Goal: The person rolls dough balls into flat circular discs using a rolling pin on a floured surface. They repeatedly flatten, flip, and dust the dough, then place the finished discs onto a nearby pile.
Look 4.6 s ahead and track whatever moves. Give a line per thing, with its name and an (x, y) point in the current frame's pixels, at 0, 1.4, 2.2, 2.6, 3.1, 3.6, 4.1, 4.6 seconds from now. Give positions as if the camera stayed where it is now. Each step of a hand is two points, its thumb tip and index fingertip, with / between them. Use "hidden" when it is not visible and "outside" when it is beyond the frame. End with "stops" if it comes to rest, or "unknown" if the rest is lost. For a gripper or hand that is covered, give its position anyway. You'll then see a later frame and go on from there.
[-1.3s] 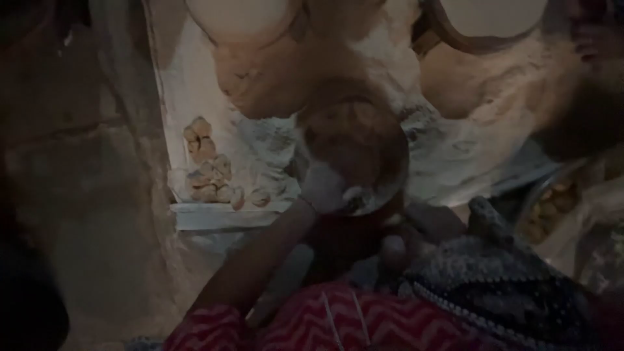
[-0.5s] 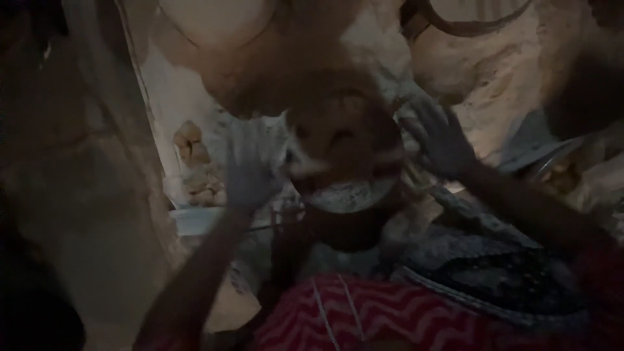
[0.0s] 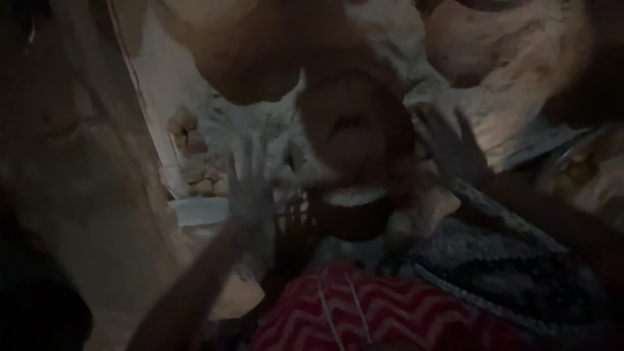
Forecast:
wooden rolling pin: (346, 182) (351, 159) (346, 119) (344, 172) (332, 220) (319, 220) (314, 223) (320, 227)
flat dough disc: (346, 139) (346, 139) (346, 139) (346, 139) (350, 154) (384, 161) (359, 161) (356, 163)
left hand: (291, 169)/(275, 127) (283, 137)/(259, 97) (278, 84)/(243, 35) (306, 150)/(286, 116) (313, 133)/(311, 123) (327, 142)/(336, 126) (313, 141)/(314, 131) (316, 139)/(319, 127)
right hand: (410, 128)/(413, 82) (414, 130)/(420, 75) (416, 110)/(425, 56) (402, 179)/(402, 165) (390, 218)/(393, 208) (366, 219)/(370, 204) (361, 221)/(367, 208) (368, 226)/(375, 214)

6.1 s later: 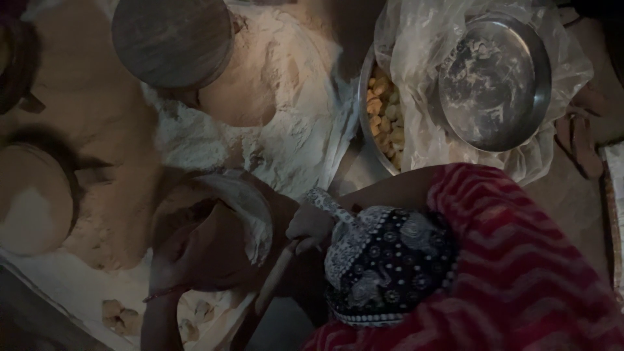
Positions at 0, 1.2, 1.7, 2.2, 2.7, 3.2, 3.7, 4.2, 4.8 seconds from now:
wooden rolling pin: (270, 287) (273, 274) (269, 286) (240, 266) (241, 261) (231, 261) (257, 282) (266, 260) (228, 243)
flat dough disc: (216, 242) (175, 253) (177, 275) (143, 292) (143, 292) (143, 292) (163, 259) (198, 252) (206, 241)
left hand: (196, 234)/(201, 223) (252, 232)/(250, 208) (246, 249)/(245, 224) (197, 296)/(164, 276) (196, 293)/(169, 275) (183, 288)/(140, 274) (226, 235)/(210, 211) (239, 233)/(211, 222) (173, 287)/(141, 274)
right hand: (304, 251)/(307, 236) (300, 253)/(300, 241) (300, 252)/(296, 240) (294, 224)/(291, 207) (293, 213)/(275, 200) (286, 222)/(260, 206) (301, 233)/(287, 230) (303, 223)/(285, 222) (278, 181)/(252, 163)

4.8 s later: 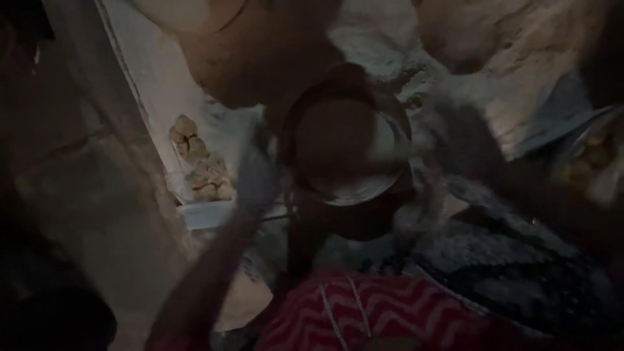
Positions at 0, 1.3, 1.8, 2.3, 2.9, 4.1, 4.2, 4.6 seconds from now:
wooden rolling pin: (353, 159) (354, 185) (353, 184) (348, 173) (359, 211) (344, 165) (341, 171) (355, 209)
flat dough disc: (343, 142) (341, 147) (348, 139) (348, 139) (342, 135) (345, 149) (345, 149) (339, 130)
left hand: (288, 159)/(274, 128) (336, 168)/(322, 140) (296, 162)/(269, 128) (277, 166)/(262, 133) (357, 126)/(374, 107) (277, 161)/(262, 122) (290, 167)/(275, 135) (370, 166)/(372, 133)
right hand: (428, 141)/(424, 108) (420, 187)/(415, 173) (422, 163)/(421, 129) (417, 155)/(405, 115) (419, 194)/(406, 188) (409, 154)/(404, 118) (411, 164)/(407, 142) (422, 200)/(407, 188)

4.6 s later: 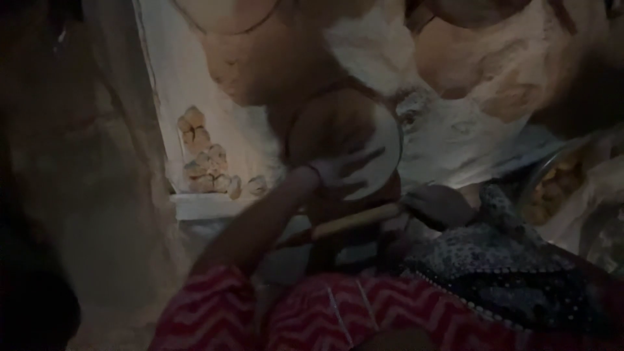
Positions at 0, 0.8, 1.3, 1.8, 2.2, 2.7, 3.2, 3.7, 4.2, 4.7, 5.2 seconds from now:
wooden rolling pin: (351, 221) (346, 178) (362, 207) (344, 138) (353, 193) (355, 199) stops
flat dough disc: (345, 142) (348, 158) (347, 144) (348, 140) (348, 140) (350, 136) (352, 117) (361, 86) (376, 92) (327, 98) (184, 6)
left hand: (370, 180)/(373, 150) (288, 179)/(281, 148) (370, 172)/(374, 137) (287, 119)/(262, 74) (300, 190)/(285, 155) (318, 129)/(314, 116) (329, 102)/(338, 90) (377, 97)/(376, 62) (350, 92)/(338, 59) (337, 109)/(335, 62) outside
right hand: (415, 218)/(402, 205) (424, 165)/(416, 138) (419, 207)/(414, 197) (407, 130)/(415, 104) (421, 193)/(418, 183) (413, 176)/(411, 170) (355, 122)/(350, 90) (366, 99)/(366, 67) (388, 89)/(369, 72) (425, 90)/(427, 69) (429, 98)/(433, 89)

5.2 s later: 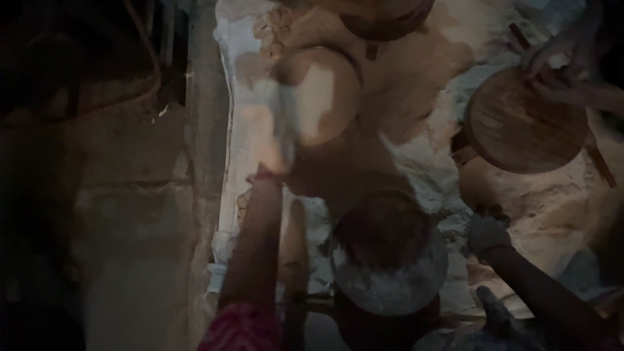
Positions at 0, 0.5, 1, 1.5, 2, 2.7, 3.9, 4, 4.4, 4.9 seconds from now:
flat dough disc: (273, 122) (307, 98) (304, 96) (305, 114) stops
left hand: (302, 124)/(278, 99) (327, 105)/(312, 72) (328, 92)/(309, 66) (281, 104)/(258, 90) (290, 98)/(271, 84) (278, 108)/(264, 83) (373, 259)/(382, 250) (376, 265)/(386, 252) (372, 274)/(388, 251) (350, 276)/(372, 240)
right hand: (470, 224)/(473, 215) (470, 231)/(473, 225) (468, 230)/(472, 222) (465, 228)/(469, 220) (464, 231)/(470, 223) (469, 241)/(476, 229) (346, 304)/(340, 276) (350, 301)/(344, 263) (355, 297)/(355, 247) (355, 327)/(351, 262)

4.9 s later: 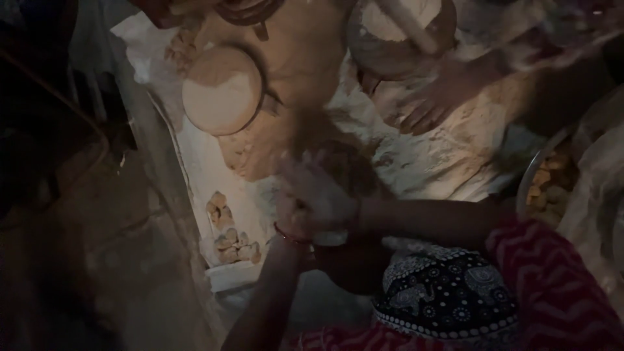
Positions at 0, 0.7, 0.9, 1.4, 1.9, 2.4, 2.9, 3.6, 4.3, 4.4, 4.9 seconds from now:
wooden rolling pin: (366, 227) (366, 227) (366, 227) (366, 227) (366, 227) (366, 227) (366, 227) (370, 235) (353, 187) (343, 169) (339, 165)
small dough ball: hidden hidden hidden (315, 190) (312, 191) (286, 176) (296, 155) (325, 181) (335, 183) stops
left hand: (286, 188)/(301, 151) (295, 190)/(298, 155) (283, 178)/(310, 145) (274, 167)/(321, 148) (270, 169)/(310, 151) (268, 167)/(254, 154) (300, 144)/(299, 147) (336, 190)/(333, 175) (300, 192)/(283, 166) (290, 175)/(268, 148) (289, 170)/(267, 143)
right hand: (291, 222)/(274, 175) (290, 213)/(274, 177) (289, 208)/(273, 175) (299, 173)/(290, 159) (312, 157)/(304, 152) (425, 138)/(418, 139) (450, 190)/(445, 180) (417, 224)/(417, 208) (398, 165)/(392, 141) (386, 149)/(379, 119) (386, 146)/(376, 111)

